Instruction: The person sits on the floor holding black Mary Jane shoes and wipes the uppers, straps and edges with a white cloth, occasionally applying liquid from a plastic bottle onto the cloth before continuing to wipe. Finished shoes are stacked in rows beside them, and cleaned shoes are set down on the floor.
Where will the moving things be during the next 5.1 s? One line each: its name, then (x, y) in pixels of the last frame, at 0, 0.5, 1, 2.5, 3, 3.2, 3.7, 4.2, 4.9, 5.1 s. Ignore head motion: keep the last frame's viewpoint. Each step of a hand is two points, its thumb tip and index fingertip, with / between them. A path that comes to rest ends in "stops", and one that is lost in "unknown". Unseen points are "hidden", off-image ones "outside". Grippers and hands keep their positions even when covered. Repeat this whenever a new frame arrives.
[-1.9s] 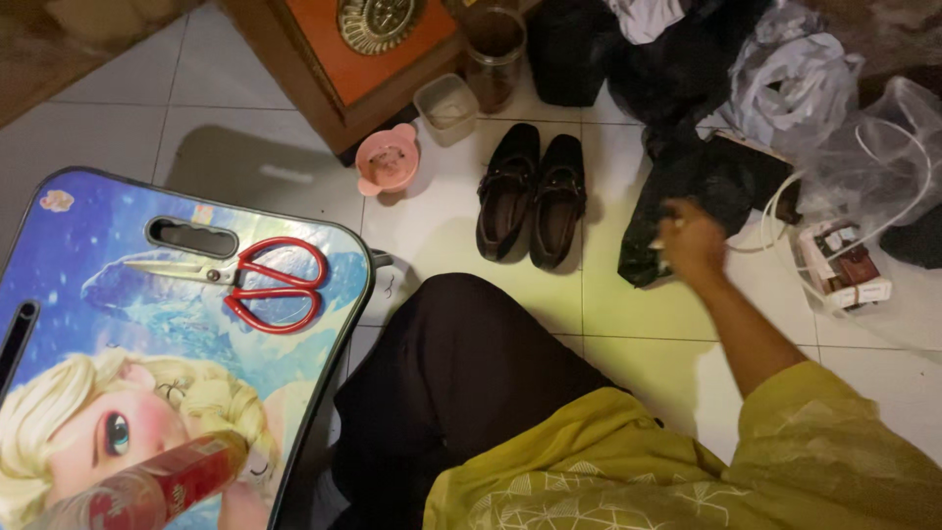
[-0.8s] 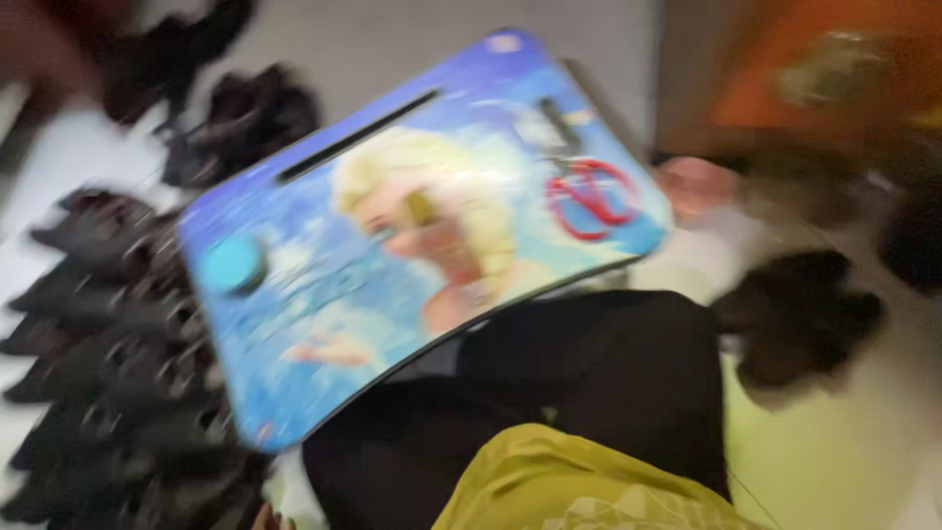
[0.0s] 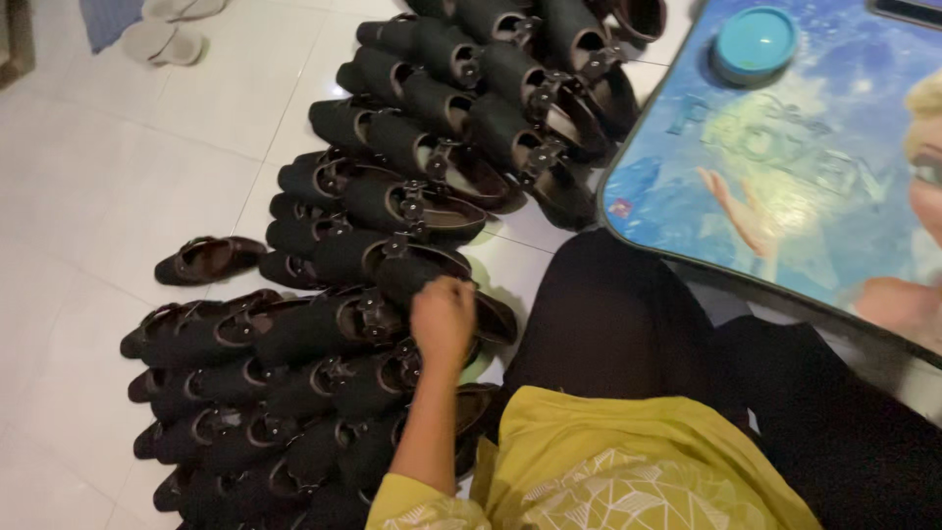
black Mary Jane shoe with flower strap: (439, 287) (446, 322) hidden (735, 226) (735, 228) (731, 231) (693, 225) (710, 238) stops
white cloth: hidden hidden outside outside outside outside outside outside (738, 277) (740, 287)
left hand: (474, 287)/(462, 291) (475, 313)/(464, 320) (481, 268)/(468, 271) (620, 273)/(612, 216) (634, 304)/(618, 231) (663, 332)/(629, 233) (612, 267)/(630, 265) (626, 290)/(645, 290) (620, 292)/(632, 285) (624, 295)/(631, 275)
right hand: (858, 143)/(882, 137) outside outside outside outside outside outside outside (731, 295)/(744, 274) (733, 304)/(744, 287)

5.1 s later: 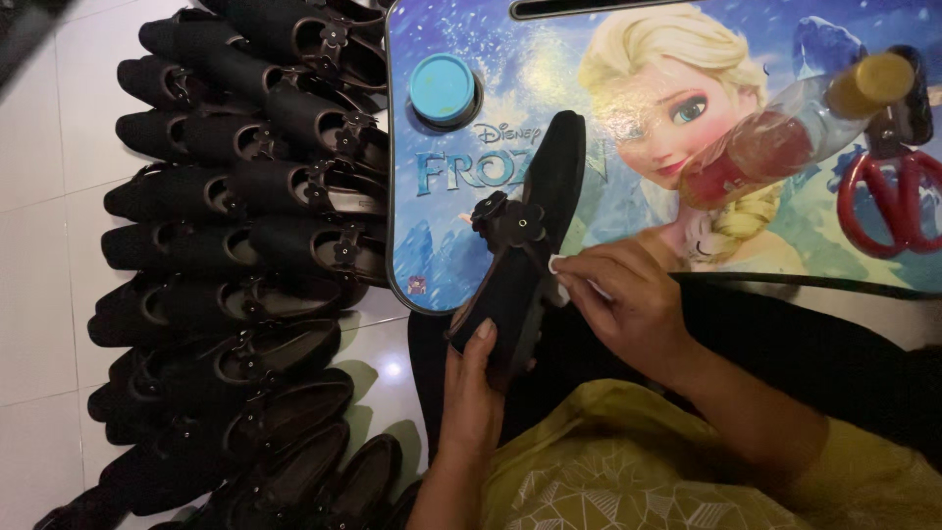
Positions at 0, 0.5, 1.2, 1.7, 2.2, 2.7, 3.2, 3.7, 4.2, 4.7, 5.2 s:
black Mary Jane shoe with flower strap: (523, 243) (514, 236) (514, 236) (512, 223) (534, 234) (547, 263) (550, 265) (551, 267) (554, 269) (573, 264) (567, 270)
white cloth: (559, 275) (586, 315) (602, 345) (634, 307) (608, 269) (578, 296) (580, 312) (599, 315) (600, 326) (609, 264) (621, 321)
left hand: (484, 326)/(487, 296) (520, 327)/(450, 274) (585, 330)/(581, 309) (545, 256)/(509, 272) (524, 257)/(528, 281) (528, 278)/(551, 285) (544, 286)/(565, 293) (541, 289)/(562, 291) (530, 295)/(563, 292) (553, 319)/(573, 307) (544, 293)/(561, 294)
right hand: (564, 290)/(561, 275) (610, 294)/(589, 285) (613, 349)/(601, 334) (677, 291)/(653, 293) (604, 283)/(595, 265) (600, 319)/(579, 290) (596, 334)/(579, 314) (614, 336)/(601, 314) (614, 347)/(601, 325) (629, 307)/(613, 276) (641, 343)/(623, 321)

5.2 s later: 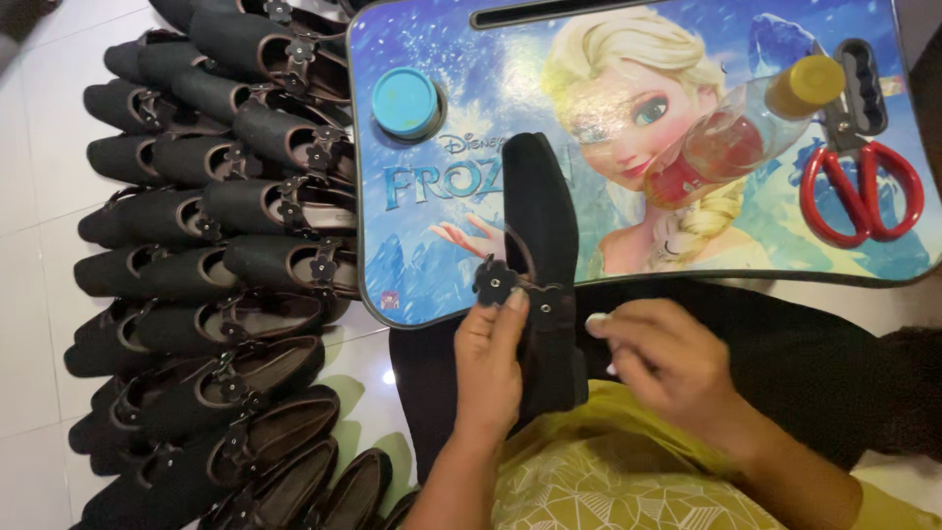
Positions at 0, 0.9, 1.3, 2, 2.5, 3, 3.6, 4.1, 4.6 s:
black Mary Jane shoe with flower strap: (540, 274) (543, 303) (553, 307) (572, 393) (583, 394) (559, 386) (554, 379) (596, 374) (598, 374)
white cloth: (598, 321) (616, 275) (623, 257) (601, 370) (823, 115) (825, 124) (839, 174) (775, 124) (625, 340)
plastic bottle with red label and yellow cap: (736, 137) (736, 137) (736, 137) (736, 137) (736, 137) (735, 150) (723, 190) (706, 167) (702, 166)
left hand: (521, 297)/(538, 297) (576, 357)/(568, 337) (566, 361)/(580, 327) (539, 444)/(531, 300) (541, 385)/(574, 305) (523, 376)/(537, 301) (521, 387)/(524, 302) (560, 395)/(582, 304) (595, 401)/(600, 306)
right hand: (619, 341)/(599, 321) (625, 264)/(624, 241) (631, 267)/(621, 256) (606, 382)/(600, 384) (808, 126)/(834, 87) (772, 121)/(847, 82) (888, 140)/(881, 143) (782, 156)/(795, 121) (655, 377)/(631, 346)

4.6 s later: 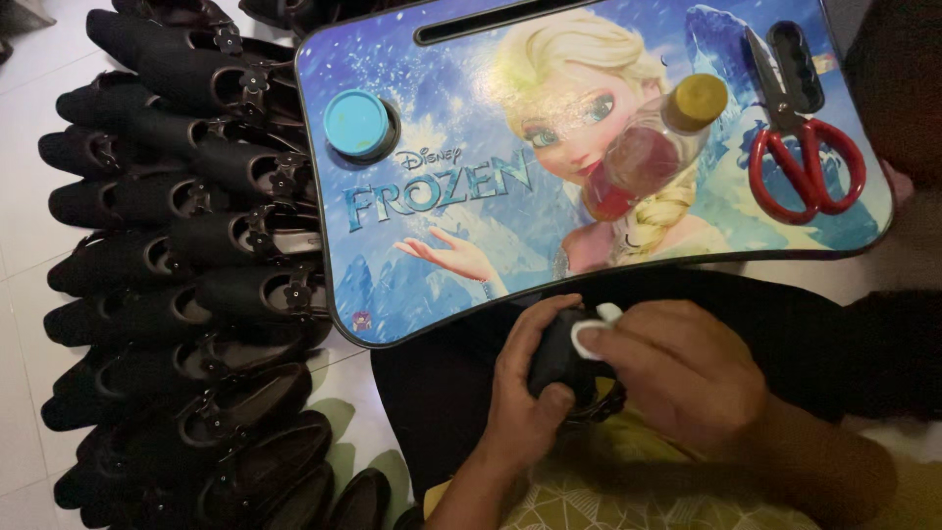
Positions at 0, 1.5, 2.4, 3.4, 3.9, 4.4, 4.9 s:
black Mary Jane shoe with flower strap: (570, 368) (572, 361) (549, 323) (583, 374) (588, 376) (582, 375) (542, 354)
white cloth: (593, 331) (596, 283) (572, 354) (573, 289) (584, 281) (665, 265) (715, 112)
plastic bottle with red label and yellow cap: (648, 153) (648, 153) (648, 153) (648, 153) (648, 153) (648, 153) (636, 171)
left hand: (567, 394)/(570, 301) (507, 339)/(543, 287) (455, 283)/(521, 253) (518, 348)/(546, 296) (527, 350)/(551, 298) (514, 343)/(553, 305) (473, 324)/(560, 311)
right hand: (626, 364)/(598, 337) (628, 314)/(605, 293) (587, 363)/(570, 343) (601, 306)/(570, 287) (603, 309)/(580, 280) (664, 253)/(651, 227) (714, 125)/(708, 96)

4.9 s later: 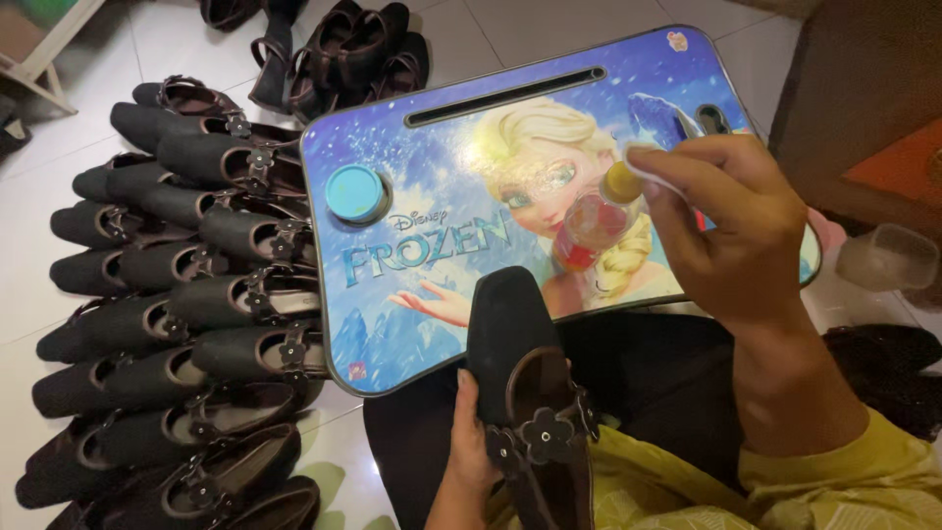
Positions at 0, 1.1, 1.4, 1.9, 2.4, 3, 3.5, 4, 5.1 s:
black Mary Jane shoe with flower strap: (530, 397) (543, 402) (555, 407) (564, 411) (564, 412) (567, 413) stops
white cloth: (653, 171) (791, 167) (671, 163) (597, 316) (546, 320) (538, 374) (569, 307) (559, 366) (564, 351)
plastic bottle with red label and yellow cap: (596, 221) (690, 198) (624, 206) (626, 198) stops
left hand: (463, 370)/(545, 354) (468, 356)/(543, 339) (495, 361)/(523, 329) (505, 361)/(533, 325) (508, 361)/(538, 330) (512, 361)/(541, 330) (514, 362)/(546, 329) (514, 362)/(544, 331) (515, 364)/(549, 339)
right hand: (655, 182)/(645, 159) (808, 164)/(790, 151) (676, 195)/(688, 162) (618, 313)/(596, 290) (579, 358)/(539, 333) (577, 382)/(540, 367) (572, 320)/(563, 286) (564, 371)/(553, 350) (558, 349)/(560, 325)

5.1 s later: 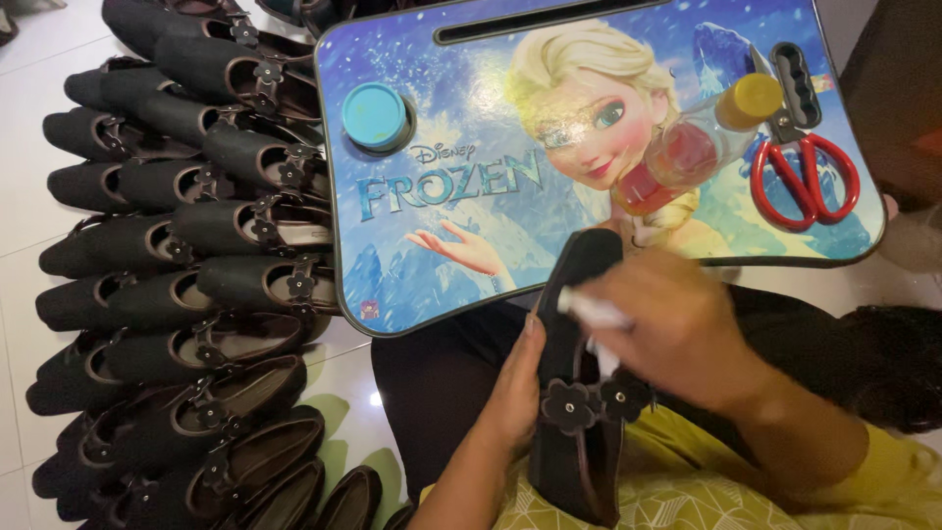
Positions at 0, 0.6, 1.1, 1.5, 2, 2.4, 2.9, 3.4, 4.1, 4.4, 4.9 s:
black Mary Jane shoe with flower strap: (581, 380) (578, 374) (589, 380) (568, 364) (523, 287) (502, 278) (484, 279) (494, 273) (520, 298) (529, 301) (537, 305)
white cloth: (592, 314) (633, 344) (606, 269) (662, 316) (575, 346) (625, 335) (588, 323) (569, 332) (598, 354) (573, 403) (577, 319)
left hand: (531, 321)/(568, 298) (512, 320)/(575, 308) (519, 327)/(581, 310) (493, 314)/(563, 296) (451, 277)/(470, 240) (400, 268)/(439, 226) (387, 277)/(421, 232) (422, 288)/(413, 257) (428, 252)/(500, 222) (447, 244)/(540, 222) (455, 262)/(515, 234)
right hand: (584, 310)/(591, 285) (638, 346)/(613, 325) (617, 290)/(601, 260) (688, 336)/(662, 326) (586, 358)/(563, 332) (628, 356)/(613, 341) (602, 341)/(591, 330) (580, 349)/(563, 336) (614, 354)/(609, 341) (598, 383)/(587, 365) (585, 348)/(578, 326)

